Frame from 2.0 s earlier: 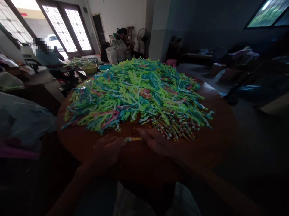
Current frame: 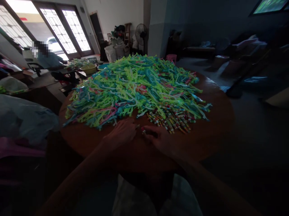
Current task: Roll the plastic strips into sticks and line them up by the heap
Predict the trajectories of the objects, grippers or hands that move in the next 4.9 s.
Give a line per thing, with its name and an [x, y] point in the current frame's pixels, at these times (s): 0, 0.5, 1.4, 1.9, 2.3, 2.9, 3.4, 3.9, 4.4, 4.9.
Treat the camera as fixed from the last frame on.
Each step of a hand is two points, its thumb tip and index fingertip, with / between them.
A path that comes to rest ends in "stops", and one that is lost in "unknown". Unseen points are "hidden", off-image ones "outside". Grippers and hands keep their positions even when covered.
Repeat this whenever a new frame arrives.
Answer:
lime green plastic strip: [136, 127] [140, 129] [139, 135] hidden hidden hidden hidden hidden hidden hidden
small multicolored stick: [146, 133] [151, 129] [152, 136] hidden hidden hidden hidden hidden hidden hidden
pale blue plastic strip: [141, 114] [141, 114] [141, 114] [141, 114] [141, 114] [139, 120] [140, 121] [144, 123] [150, 126] [151, 128]
small multicolored stick: hidden hidden hidden hidden hidden hidden hidden [157, 132] [160, 131] [163, 129]
left hand: [136, 130]/[134, 132] [138, 131]/[139, 133] [134, 135]/[137, 140] unknown
right hand: [145, 135]/[140, 130] [147, 130]/[144, 133] [149, 139]/[141, 135] [142, 136]/[139, 133] [157, 125]/[155, 120] [153, 143]/[150, 138] [152, 137]/[150, 136] [157, 134]/[153, 134] [160, 131]/[156, 129] [159, 128]/[158, 133]

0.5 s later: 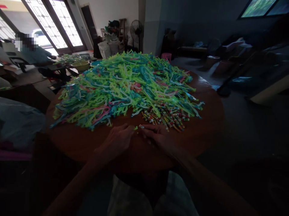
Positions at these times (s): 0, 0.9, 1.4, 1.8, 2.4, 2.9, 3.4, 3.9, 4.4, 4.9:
lime green plastic strip: [135, 128] [134, 134] hidden hidden hidden hidden hidden hidden hidden hidden
small multicolored stick: [145, 128] [146, 135] hidden hidden hidden hidden hidden hidden hidden hidden
pale blue plastic strip: [136, 113] [136, 113] [136, 113] [136, 113] [134, 119] [134, 120] [138, 123] [145, 125] [146, 127] [146, 131]
small multicolored stick: hidden hidden hidden hidden hidden hidden [152, 131] [155, 130] stops
left hand: [132, 131]/[134, 133] [129, 135]/[132, 140] unknown
right hand: [141, 129]/[138, 132] [144, 138]/[136, 135] [136, 136]/[133, 133] [152, 124]/[150, 119] [148, 142]/[145, 137] [147, 136]/[145, 135] [152, 133]/[148, 133] [155, 130]/[151, 128] [154, 128]/[153, 132] [156, 128]/[156, 137]

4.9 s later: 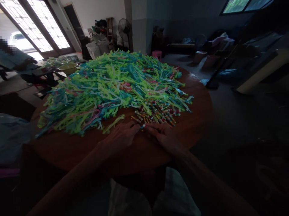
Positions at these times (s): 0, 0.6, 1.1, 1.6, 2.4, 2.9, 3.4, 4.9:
pale blue plastic strip: [137, 131] [137, 137] hidden hidden hidden hidden hidden hidden
small multicolored stick: [148, 127] [145, 139] hidden hidden hidden hidden hidden hidden
lime green plastic strip: [114, 124] [114, 124] [114, 124] [116, 119] [120, 139] [120, 136] [117, 135] [131, 133]
small multicolored stick: hidden hidden hidden hidden [143, 145] [143, 137] [142, 139] [142, 133]
right hand: [146, 127]/[147, 136] [145, 141]/[141, 147] [141, 122]/[138, 123] [137, 124]/[133, 124] [146, 145]/[145, 145] [144, 139]/[139, 139] [144, 139]/[135, 137] [140, 135]/[135, 131]

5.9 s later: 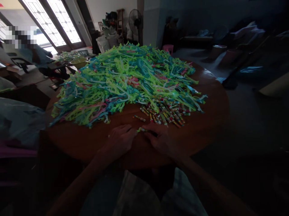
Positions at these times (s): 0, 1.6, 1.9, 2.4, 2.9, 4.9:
light green plastic strip: hidden hidden hidden [115, 117] [118, 124] hidden
left hand: [134, 132]/[133, 136] [119, 127]/[122, 118] [136, 121]/[141, 118] [116, 119]/[115, 121] [114, 127]/[116, 128] unknown
right hand: [146, 132]/[140, 129] [160, 143]/[152, 136] [159, 142]/[152, 135] [137, 122]/[134, 121] [129, 119]/[128, 119] unknown

